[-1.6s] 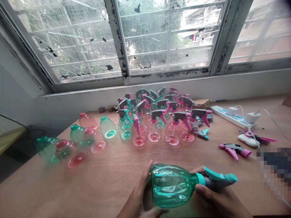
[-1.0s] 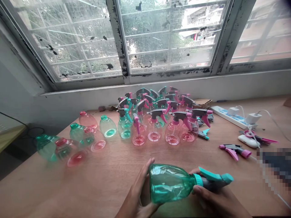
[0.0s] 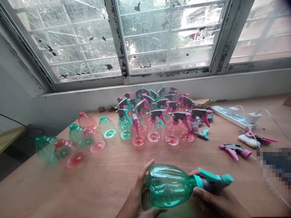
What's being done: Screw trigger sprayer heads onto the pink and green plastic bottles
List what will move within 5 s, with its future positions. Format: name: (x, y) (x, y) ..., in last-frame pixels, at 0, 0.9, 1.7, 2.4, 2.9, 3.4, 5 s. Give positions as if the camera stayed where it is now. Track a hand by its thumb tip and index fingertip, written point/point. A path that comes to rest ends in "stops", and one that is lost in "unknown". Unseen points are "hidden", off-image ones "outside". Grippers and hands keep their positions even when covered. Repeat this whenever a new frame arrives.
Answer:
teal and grey sprayer head: (213, 181) (216, 180) hidden hidden (215, 188) (216, 188) (218, 186)
left hand: (166, 212)/(150, 162) (166, 216)/(151, 163) (163, 204)/(149, 162) (162, 213)/(149, 163) (164, 217)/(152, 165) (165, 213)/(151, 162) (161, 217)/(150, 163)

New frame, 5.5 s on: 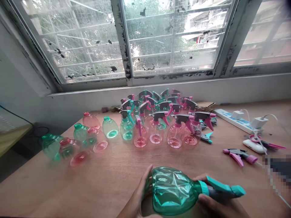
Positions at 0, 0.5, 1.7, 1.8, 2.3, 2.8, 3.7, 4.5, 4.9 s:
left hand: outside/(153, 165) outside/(153, 165) (164, 213)/(154, 166) (165, 213)/(154, 166) (166, 216)/(153, 165) (167, 215)/(154, 165) outside/(153, 166) (164, 211)/(154, 165) outside/(155, 166)

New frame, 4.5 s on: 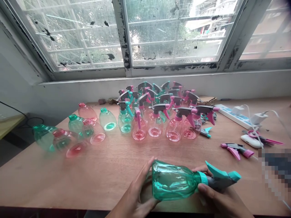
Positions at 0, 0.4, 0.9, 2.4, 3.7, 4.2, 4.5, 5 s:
green plastic bottle: (174, 181) (175, 181) (173, 181) (175, 183) (175, 186) (169, 203) (164, 197) (152, 180)
teal and grey sprayer head: (219, 178) (221, 180) (220, 180) (220, 179) (222, 183) (219, 191) (216, 198) (208, 216)
left hand: (161, 202)/(152, 158) (162, 209)/(153, 159) (162, 208)/(150, 159) (163, 211)/(154, 163) outside/(151, 160) (141, 202)/(153, 171) outside/(145, 164) (112, 158)/(136, 148)
right hand: (199, 182)/(193, 175) (198, 182)/(194, 173) (198, 183)/(193, 174) (202, 183)/(197, 183) (199, 183)/(199, 188) unknown

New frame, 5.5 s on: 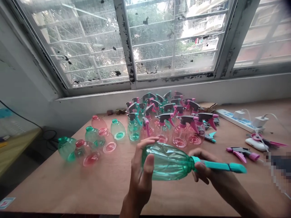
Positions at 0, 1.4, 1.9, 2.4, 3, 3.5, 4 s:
green plastic bottle: (167, 162) (163, 146) stops
teal and grey sprayer head: (216, 166) (160, 129) stops
pink plastic bottle: (87, 153) (87, 153) (105, 163) (176, 198) (183, 186) (174, 176) (183, 182)
pink and grey sprayer head: (242, 153) (242, 153) (242, 153) (239, 151) (220, 167) (238, 158) (271, 142)
left hand: (149, 152)/(156, 143) (59, 135)/(60, 132) (121, 163)/(110, 155) (192, 209)/(173, 172) (188, 195)/(171, 166) (166, 177)/(171, 162) (178, 188)/(179, 166)

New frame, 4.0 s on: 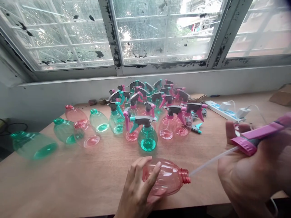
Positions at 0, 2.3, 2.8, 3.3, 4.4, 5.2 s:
pink plastic bottle: (165, 178) (159, 177) (159, 178) (163, 187) (169, 194) (149, 178)
pink and grey sprayer head: (259, 137) hidden (201, 175) (209, 187) (223, 198) (188, 176)
left hand: (159, 184)/(160, 164) (137, 162)/(149, 151) (154, 194)/(144, 154) (142, 174)/(144, 154) (157, 201)/(148, 166) (138, 187)/(132, 164)

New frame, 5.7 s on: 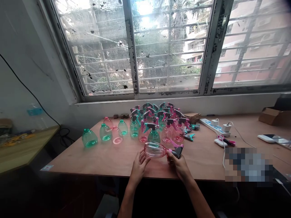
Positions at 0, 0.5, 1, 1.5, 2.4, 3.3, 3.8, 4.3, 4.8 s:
left hand: (148, 154)/(148, 149) (151, 151)/(151, 146) (152, 153)/(150, 144) (155, 158)/(150, 143) (156, 159)/(151, 143) (156, 159)/(149, 143) (155, 160)/(148, 142) (155, 159)/(148, 142) (154, 157)/(149, 142)
right hand: (167, 151)/(165, 152) (168, 150)/(166, 150) (167, 153)/(167, 152) (167, 153)/(167, 152) (170, 152)/(169, 159) (169, 152)/(167, 158) stops

